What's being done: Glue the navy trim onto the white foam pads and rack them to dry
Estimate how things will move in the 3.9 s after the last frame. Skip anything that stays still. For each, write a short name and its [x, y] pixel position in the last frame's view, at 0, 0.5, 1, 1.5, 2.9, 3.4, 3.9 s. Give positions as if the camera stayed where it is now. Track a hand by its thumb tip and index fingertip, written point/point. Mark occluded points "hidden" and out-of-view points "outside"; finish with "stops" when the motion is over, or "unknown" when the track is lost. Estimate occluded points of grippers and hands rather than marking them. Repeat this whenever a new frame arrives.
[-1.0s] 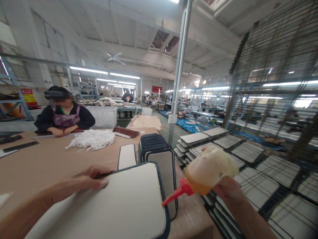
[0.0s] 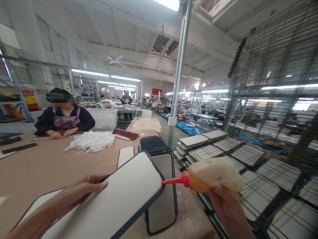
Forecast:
glue bottle with red nozzle: [210, 176] [207, 176] [199, 181] [193, 186] [184, 206] [186, 211] [182, 184]
white foam pad with navy trim: [110, 204] [126, 201] [127, 203] [123, 207] [116, 213] [117, 205] [119, 198]
left hand: [112, 183]/[123, 178] [119, 190]/[128, 183] [120, 188]/[128, 182] [121, 186]/[126, 186] [119, 175]/[119, 180] [117, 172]/[116, 177] [116, 171]/[117, 174]
right hand: [213, 180]/[215, 163] [209, 180]/[213, 166] [200, 184]/[208, 168] [197, 191]/[199, 173] [185, 212]/[186, 194] [186, 219]/[189, 195] [186, 190]/[185, 176]

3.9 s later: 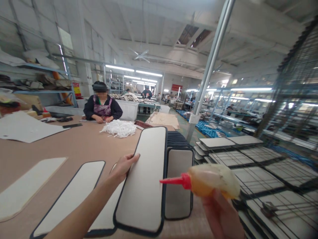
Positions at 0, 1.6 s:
glue bottle with red nozzle: [210, 181] [204, 167]
white foam pad with navy trim: [145, 178] [159, 178]
left hand: [144, 155]/[143, 158] [153, 166]/[154, 160]
right hand: [214, 187]/[212, 174] [202, 176]/[212, 162]

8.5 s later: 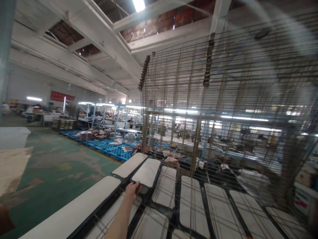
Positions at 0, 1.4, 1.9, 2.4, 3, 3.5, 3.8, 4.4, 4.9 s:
left hand: [138, 177]/[138, 177] [144, 227]/[138, 207] unknown

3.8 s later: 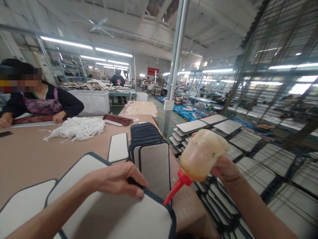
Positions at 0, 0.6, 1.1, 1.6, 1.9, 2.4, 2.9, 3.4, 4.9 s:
glue bottle with red nozzle: [201, 156] [184, 150] [182, 152] [187, 155] [191, 153] [195, 155] [193, 158] [193, 163] [203, 164]
white foam pad with navy trim: [109, 209] [103, 206] [105, 209] [100, 214] [95, 214] [101, 208] [102, 209] [98, 211] [105, 196]
left hand: [144, 197]/[145, 202] [139, 192]/[142, 198] [141, 194]/[144, 199] [139, 195]/[142, 200] [135, 183]/[133, 193] [130, 171]/[131, 180] [129, 168]/[130, 176] [125, 164]/[126, 172] [118, 159]/[120, 161]
right hand: [205, 158]/[197, 136] [190, 149]/[185, 139] [189, 150]/[182, 142] [193, 154]/[186, 143] [198, 154]/[192, 142] [201, 156]/[200, 143] [199, 159]/[195, 147] [199, 167]/[194, 152] [208, 168]/[208, 157]

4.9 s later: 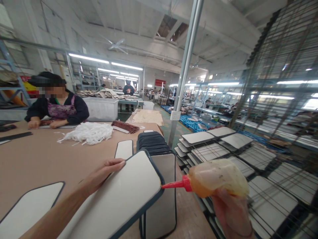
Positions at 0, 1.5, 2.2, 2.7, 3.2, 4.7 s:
glue bottle with red nozzle: [214, 179] [203, 174] [202, 174] [203, 174] [202, 179] [204, 183]
white foam pad with navy trim: [114, 202] hidden [129, 196] [135, 187] [135, 182] [132, 168]
right hand: [219, 183]/[218, 172] [206, 179]/[207, 164] [205, 178]/[205, 161] [207, 178]/[207, 163] [206, 183]/[202, 171] [204, 188]/[204, 171]

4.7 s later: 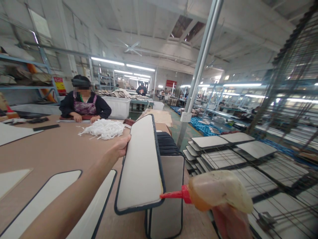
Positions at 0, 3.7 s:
glue bottle with red nozzle: [216, 191] [225, 160]
right hand: [216, 196]/[217, 178] [233, 165]/[229, 150]

